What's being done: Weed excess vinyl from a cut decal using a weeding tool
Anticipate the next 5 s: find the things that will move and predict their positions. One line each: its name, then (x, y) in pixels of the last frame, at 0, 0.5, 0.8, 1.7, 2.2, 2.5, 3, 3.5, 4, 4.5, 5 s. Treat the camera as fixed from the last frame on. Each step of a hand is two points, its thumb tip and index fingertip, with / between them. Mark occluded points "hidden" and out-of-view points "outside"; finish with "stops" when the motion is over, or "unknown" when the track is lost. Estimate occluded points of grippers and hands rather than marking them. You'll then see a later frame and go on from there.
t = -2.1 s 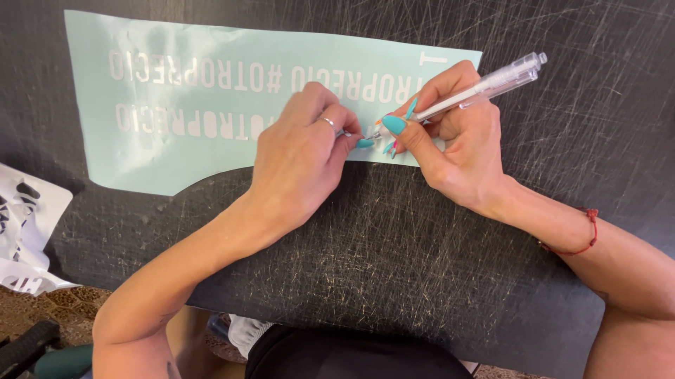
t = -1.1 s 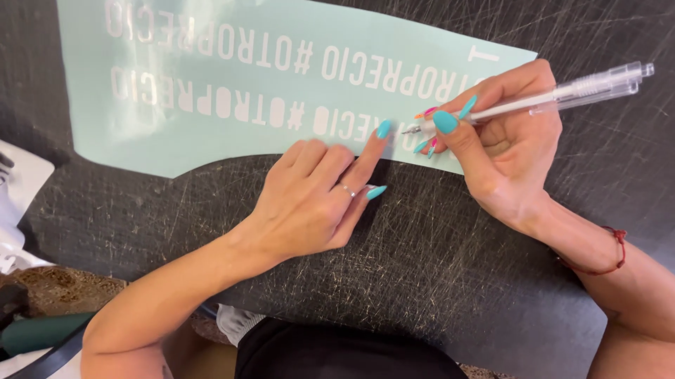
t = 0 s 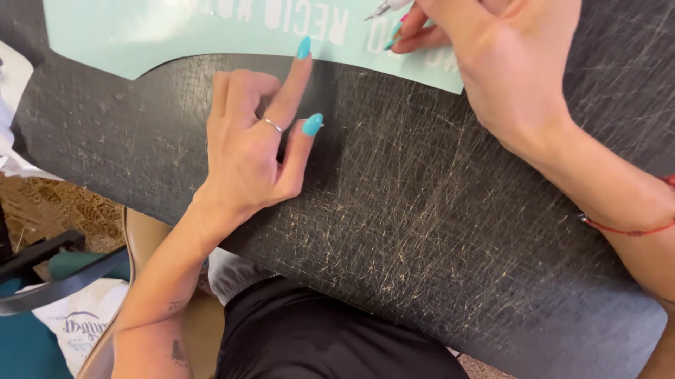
clear weeding pen: (392, 5) outside outside outside outside outside outside outside outside outside outside
left hand: (313, 113)/(301, 55) (323, 111)/(315, 50) (323, 105)/(307, 47) (320, 103)/(310, 44) (317, 103)/(314, 48) (319, 102)/(313, 48) (321, 102)/(315, 45) (321, 99)/(314, 46) (315, 100)/(314, 44) (338, 94)/(326, 24) (356, 94)/(335, 15)
right hand: outside/(422, 21) outside outside outside outside outside outside outside outside outside outside

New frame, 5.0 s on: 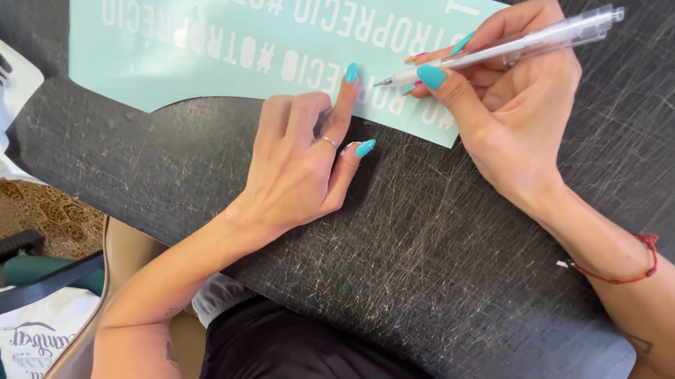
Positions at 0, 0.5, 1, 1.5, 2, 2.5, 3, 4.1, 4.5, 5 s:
clear weeding pen: (502, 48) (498, 50) (502, 47) (505, 45) (507, 45) (502, 49) (501, 49) (484, 64) stops
small clump of white vinyl scraps: (353, 145) (350, 143) (360, 155) (355, 153) (358, 149) (359, 152) (361, 147) hidden hidden (334, 144)
left hand: (359, 141)/(349, 77) (356, 140)/(347, 78) (369, 152)/(371, 97) (356, 151)/(353, 100) (361, 146)/(354, 98) (364, 148)/(356, 100) (350, 144)/(356, 103) (335, 143)/(338, 95) (341, 143)/(342, 90) (341, 140)/(340, 86)
right hand: (423, 64)/(482, 48) (422, 64)/(480, 47) (430, 58)/(484, 43) (429, 56)/(486, 43) (430, 56)/(488, 42) (426, 61)/(486, 44) (425, 62)/(485, 46) (411, 81)/(452, 74) (412, 79)/(465, 65) (411, 80)/(466, 62)

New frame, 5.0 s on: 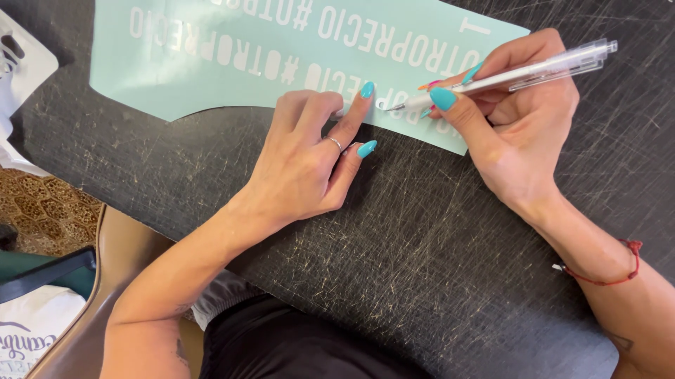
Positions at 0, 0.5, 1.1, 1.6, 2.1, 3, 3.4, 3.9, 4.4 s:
clear weeding pen: (504, 77) (532, 70) (563, 54) (458, 42) (402, 48) (400, 58) (349, 182) (465, 2) outside
mint decal sheet with white lettering: (297, 48) (297, 48) (278, 44) outside outside (303, 17) stops
small clump of white vinyl scraps: (355, 145) (366, 152) (277, 167) (260, 107) (269, 110) (272, 112) (259, 112) (221, 106) (267, 95)
left hand: (361, 142)/(367, 91) (371, 151)/(383, 93) (286, 161)/(284, 106) (265, 107)/(270, 53) (274, 109)/(292, 61) (276, 115)/(288, 66) (255, 103)/(255, 90) (218, 90)/(214, 91) (273, 97)/(289, 40)
right hand: (435, 89)/(488, 75) (452, 84)/(506, 73) (512, 49)/(534, 45) (400, 44)/(437, 30) (357, 51)/(387, 48) (351, 68)/(381, 62) (334, 153)/(305, 165) (398, 19)/outside outside

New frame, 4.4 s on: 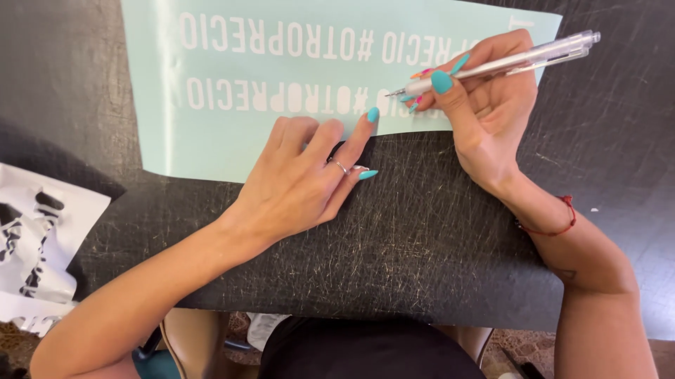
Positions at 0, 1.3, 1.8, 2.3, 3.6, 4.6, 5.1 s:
clear weeding pen: (496, 66) (492, 65) (499, 72) (520, 73) (464, 60) (465, 62) (460, 64)
small clump of white vinyl scraps: (360, 168) (359, 165) (358, 159) (376, 165) (324, 158) stops
left hand: (360, 166)/(371, 117) (361, 165)/(369, 116) (362, 155)/(371, 104) (378, 161)/(394, 115) (316, 149)/(318, 156) (325, 153)/(328, 120) (322, 152)/(326, 119)
right hand: (436, 76)/(472, 67) (436, 75)/(469, 69) (441, 76)/(476, 71) (458, 79)/(492, 73) (403, 72)/(437, 63) stops

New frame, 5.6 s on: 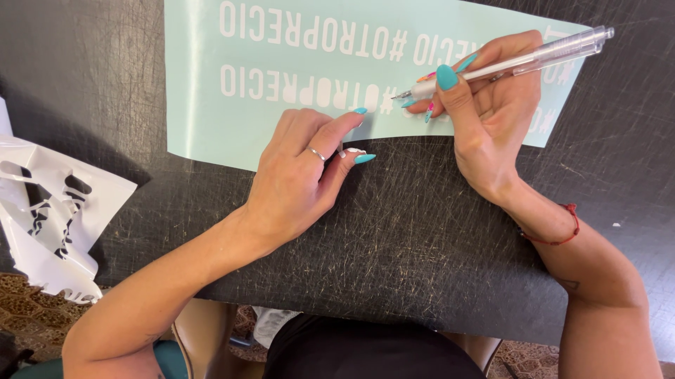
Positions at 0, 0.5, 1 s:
small clump of white vinyl scraps: (354, 151) (354, 151) (381, 156)
left hand: (349, 150)/(358, 116) (350, 150)/(358, 116) (386, 154)/(390, 97)

